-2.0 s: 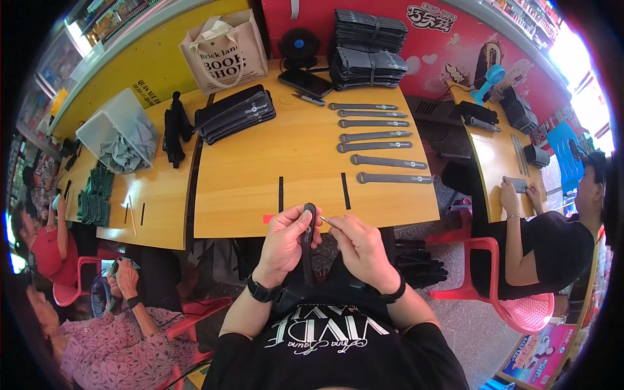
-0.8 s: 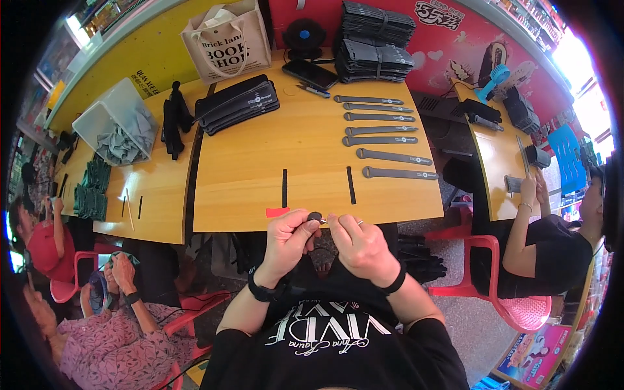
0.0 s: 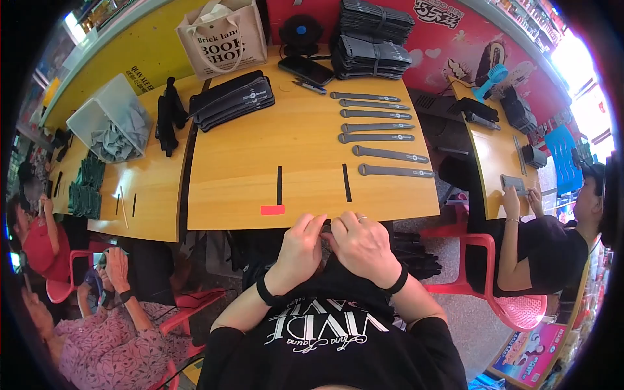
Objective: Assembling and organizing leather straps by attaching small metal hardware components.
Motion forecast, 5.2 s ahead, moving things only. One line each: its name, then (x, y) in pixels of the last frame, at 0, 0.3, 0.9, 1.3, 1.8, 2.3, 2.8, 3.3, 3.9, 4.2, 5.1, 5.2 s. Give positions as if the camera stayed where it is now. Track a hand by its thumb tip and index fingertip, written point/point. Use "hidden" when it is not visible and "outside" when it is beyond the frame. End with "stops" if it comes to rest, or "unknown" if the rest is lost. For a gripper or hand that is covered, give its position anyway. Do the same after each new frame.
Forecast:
gray strap with white logo: (326, 228) (310, 251) (314, 253) (318, 275) (399, 205) (401, 190) stops
gray strap with white logo: (309, 245) (308, 255) (310, 257) (193, 222) (234, 234) (275, 241) (297, 242) (299, 242) (308, 221) (315, 233) (312, 259) (312, 267)
gray strap with white logo: (309, 245) (308, 255) (311, 257) (194, 222) (237, 234) (278, 240) (297, 242) (298, 242) (308, 221) (315, 233) (313, 261) (313, 269)
left hand: (315, 234)/(322, 220) (325, 230)/(333, 223) (325, 232)/(325, 239) (143, 198)/(144, 200) (220, 193)/(225, 191) (278, 198)/(290, 193) (295, 209)/(305, 209) (296, 209)/(307, 211) (310, 226)/(311, 230) (303, 236)/(308, 230) (319, 225)/(330, 228) (319, 228)/(330, 233)
right hand: (339, 236)/(343, 233) (338, 233)/(345, 235) (335, 243)/(346, 239) (382, 288)/(404, 280) (433, 197)/(439, 203) (441, 184)/(443, 182) (320, 224)/(319, 218) (324, 226)/(321, 221) (330, 241)/(323, 226) (338, 241)/(335, 233) (333, 241)/(336, 238) (332, 245)/(338, 244)

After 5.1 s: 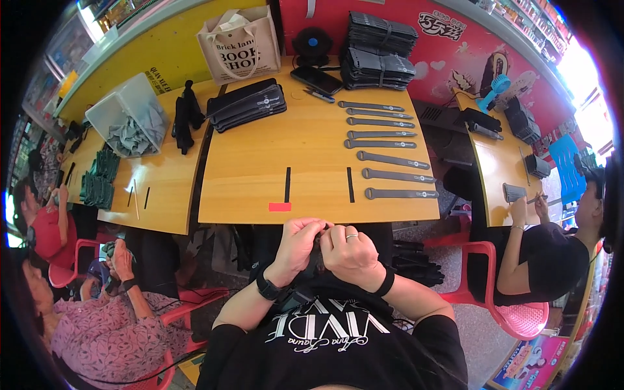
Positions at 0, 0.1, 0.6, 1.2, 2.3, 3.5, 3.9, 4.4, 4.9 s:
gray strap with white logo: (315, 255) (314, 263) (308, 244) (325, 248) (222, 138) (244, 150) stops
gray strap with white logo: (315, 255) (315, 264) (310, 248) (325, 252) (281, 215) (247, 166) stops
small metal awl tool: hidden hidden hidden hidden hidden (240, 132) (249, 125) (262, 107) (250, 93)
left hand: (323, 222)/(333, 226) (323, 225)/(333, 230) (302, 206)/(314, 212) (327, 226)/(338, 233) (218, 133)/(222, 131) (229, 172)/(225, 176) (224, 169)/(215, 168) (205, 129)/(202, 133) (211, 114)/(210, 119)
right hand: (335, 238)/(338, 235) (334, 241)/(339, 240) (328, 262)/(341, 258) (339, 246)/(343, 243) (327, 216)/(334, 215) (283, 157)/(291, 161) (292, 154)/(294, 146) (312, 140)/(303, 129) (292, 95)/(294, 95)

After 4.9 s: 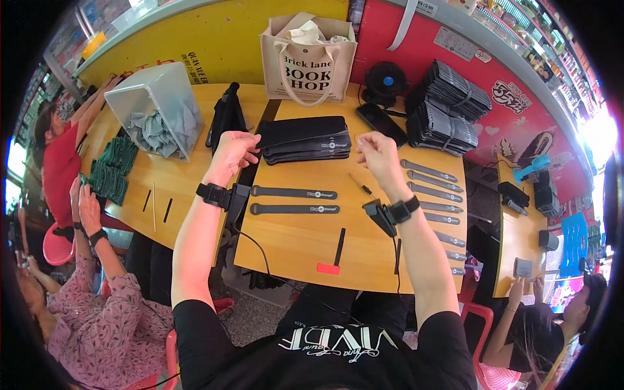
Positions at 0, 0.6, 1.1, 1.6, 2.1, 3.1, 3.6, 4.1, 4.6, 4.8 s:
left hand: (259, 136)/(255, 140) (258, 135)/(260, 135) (259, 136)/(263, 139) (261, 131)/(260, 138) (264, 132)/(263, 140) (266, 134)/(267, 119) (263, 135)/(267, 127) (271, 140)/(278, 126) (286, 156)/(281, 123) (285, 155)/(282, 123)
right hand: (357, 142)/(358, 140) (345, 126)/(346, 131) (339, 132)/(339, 135) (343, 137)/(341, 134) (341, 140)/(341, 134) (340, 139)/(340, 135) (340, 138)/(340, 133) (338, 139)/(339, 135) (344, 136)/(344, 132) (353, 144)/(352, 141)

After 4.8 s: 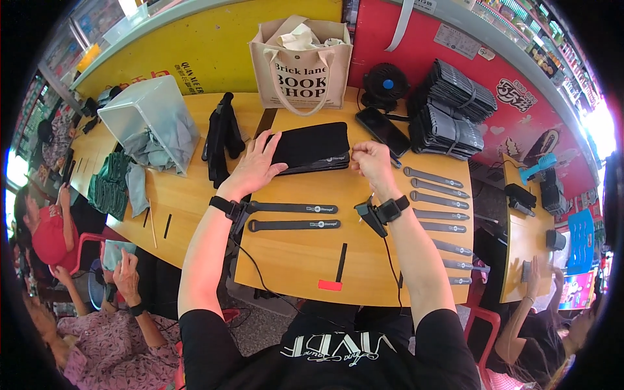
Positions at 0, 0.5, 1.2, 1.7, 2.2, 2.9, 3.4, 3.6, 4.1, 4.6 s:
stack of black fabric strap sheets: (310, 147) (308, 145) (309, 144) (309, 146) (306, 146) (306, 147) (307, 146) (305, 146) (297, 151) (294, 152)
left hand: (283, 167)/(278, 132) (284, 172)/(278, 132) (285, 171)/(277, 134) (286, 170)/(279, 133) (288, 171)/(291, 141) (279, 163)/(290, 138) (273, 164)/(290, 140) (273, 164)/(291, 139) (265, 162)/(274, 130) (261, 167)/(267, 130)
right hand: (354, 152)/(353, 148) (345, 150)/(349, 148) (344, 144)/(345, 142) (340, 145)/(343, 140) (343, 146)/(345, 141) (345, 151)/(344, 141) (348, 149)/(351, 143) (340, 126)/(344, 114) (311, 155)/(313, 130) (307, 161)/(311, 130)

